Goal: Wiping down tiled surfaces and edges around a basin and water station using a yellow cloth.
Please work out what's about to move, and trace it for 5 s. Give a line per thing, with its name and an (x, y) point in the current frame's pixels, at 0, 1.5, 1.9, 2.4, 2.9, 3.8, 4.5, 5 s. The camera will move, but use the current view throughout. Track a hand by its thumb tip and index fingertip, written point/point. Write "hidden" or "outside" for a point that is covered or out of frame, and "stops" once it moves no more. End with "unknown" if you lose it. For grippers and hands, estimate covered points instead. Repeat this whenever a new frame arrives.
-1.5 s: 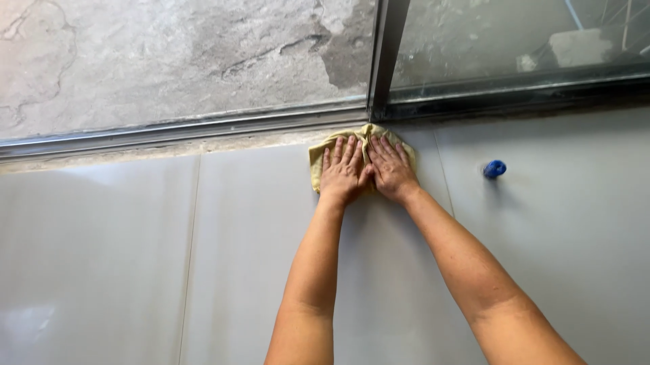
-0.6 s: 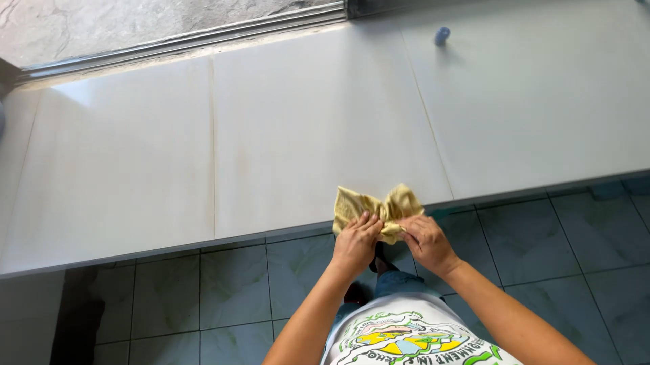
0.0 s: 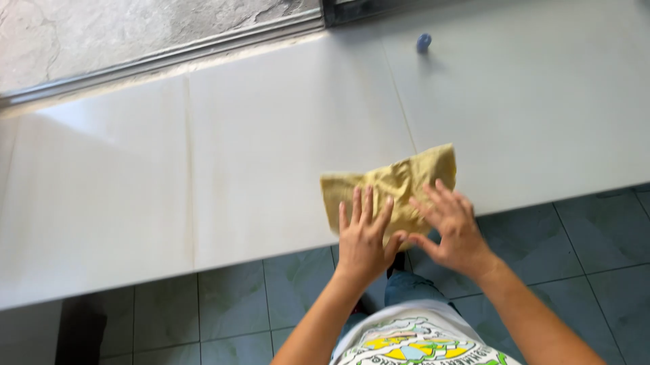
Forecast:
yellow cloth: (390, 193) (386, 120) (424, 256) (461, 199) (434, 70) (496, 217) (529, 173) (464, 33)
left hand: (403, 233)/(390, 198) (382, 139)/(385, 128) (418, 268)/(430, 248) (460, 226)/(445, 196) (432, 74)/(425, 56) (480, 238)/(485, 221) (528, 185)/(519, 162) (469, 43)/(461, 22)
right hand: (412, 234)/(412, 200) (412, 131)/(400, 125) (462, 268)/(449, 258) (473, 226)/(474, 199) (439, 88)/(436, 64) (514, 243)/(506, 231) (550, 199)/(548, 170) (476, 48)/(472, 29)

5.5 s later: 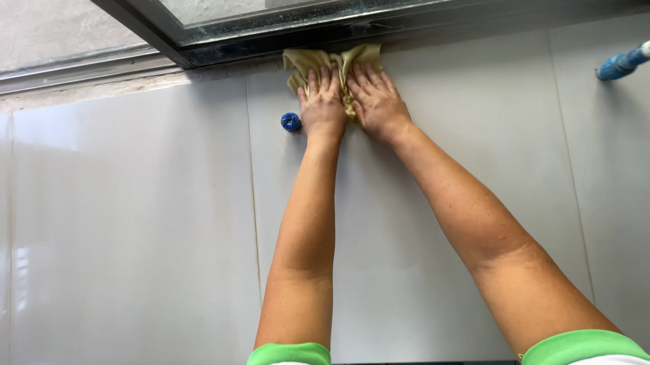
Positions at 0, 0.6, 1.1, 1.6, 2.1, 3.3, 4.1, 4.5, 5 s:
yellow cloth: (335, 76) (396, 316) (424, 307) (415, 89) (423, 119) (492, 226) (493, 133) (529, 323) outside
left hand: (342, 97)/(334, 67) (394, 335)/(390, 307) (432, 330)/(428, 301) (429, 98)/(420, 71) (438, 145)/(427, 118) (508, 242)/(504, 212) (496, 159)/(498, 137) (515, 353)/(526, 327) outside
right hand: (354, 103)/(349, 75) (425, 361)/(415, 334) (433, 322)/(451, 291) (431, 96)/(439, 63) (453, 137)/(447, 116) (509, 235)/(521, 203) (530, 152)/(523, 139) (571, 364)/(564, 345) outside

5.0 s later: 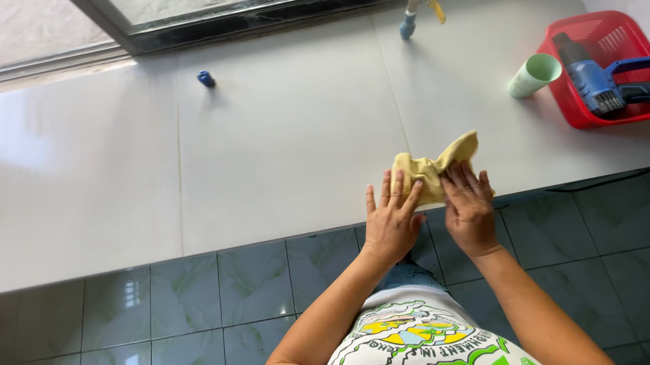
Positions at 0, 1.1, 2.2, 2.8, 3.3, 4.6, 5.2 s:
yellow cloth: (435, 172) (423, 95) (465, 68) (449, 33) (446, 155) (409, 184) (422, 190)
left hand: (420, 217)/(419, 180) (412, 121)/(413, 107) (465, 89)/(460, 69) (444, 54)/(440, 41) (441, 196)/(438, 172) (401, 216)/(404, 196) (418, 220)/(423, 201)
right hand: (453, 190)/(444, 172) (428, 110)/(425, 103) (463, 87)/(472, 65) (446, 51)/(454, 32) (451, 185)/(450, 161) (414, 210)/(414, 193) (445, 215)/(436, 202)

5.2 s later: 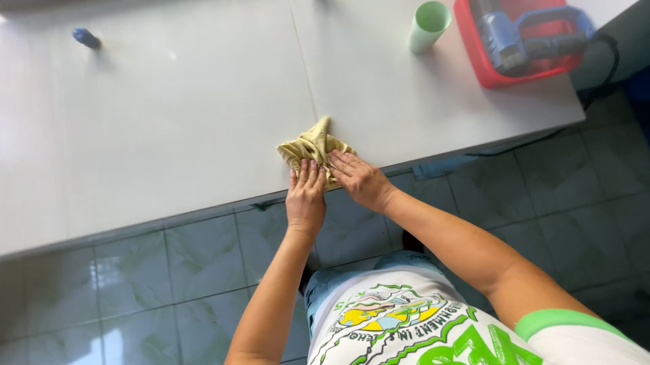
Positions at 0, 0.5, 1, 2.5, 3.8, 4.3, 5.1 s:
yellow cloth: (317, 154) (525, 118) (392, 156) (336, 178) (420, 153) (235, 191) (324, 183)
left hand: (317, 187)/(321, 167) (527, 151)/(528, 129) (400, 189)/(391, 172) (350, 196)/(341, 174) (430, 174)/(405, 161) (240, 215)/(239, 195) (346, 179)/(315, 181)
right hand: (339, 180)/(330, 167) (556, 144)/(552, 134) (416, 173)/(401, 166) (353, 196)/(344, 190) (431, 170)/(412, 170) (245, 212)/(229, 212) (346, 184)/(324, 189)

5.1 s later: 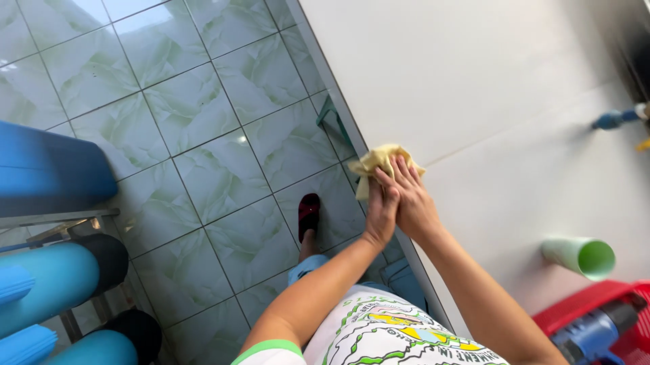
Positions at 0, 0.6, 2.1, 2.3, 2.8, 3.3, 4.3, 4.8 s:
yellow cloth: (384, 168) (410, 168) (394, 180) (387, 160) (320, 17) outside (341, 59) outside
left hand: (397, 189)/(382, 160) (429, 177)/(392, 156) (407, 190)/(393, 172) (399, 166)/(384, 159) (328, 13)/(327, 22) outside (360, 69)/(332, 57) outside
right hand: (387, 192)/(378, 170) (404, 186)/(418, 150) (389, 208)/(384, 179) (380, 184)/(368, 155) (311, 43)/(300, 14) outside (331, 88)/(329, 47) outside

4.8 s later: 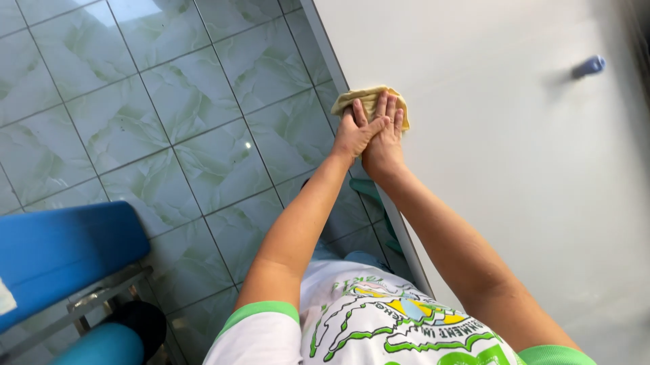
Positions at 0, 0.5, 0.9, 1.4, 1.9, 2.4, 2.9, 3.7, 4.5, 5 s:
yellow cloth: (372, 107) (334, 23) (364, 109) (399, 193) (352, 65) outside (319, 16) (342, 41) outside outside
left hand: (386, 118)/(367, 103) (351, 31)/(346, 26) (394, 141)/(369, 115) (428, 216)/(390, 187) (368, 73)/(356, 58) outside (348, 31)/(329, 16) (369, 59)/(326, 30) outside outside
right hand: (366, 142)/(357, 100) (329, 63)/(318, 24) (366, 156)/(359, 127) (396, 227)/(395, 197) (350, 98)/(334, 60) outside (326, 59)/(321, 22) (334, 80)/(340, 34) outside outside

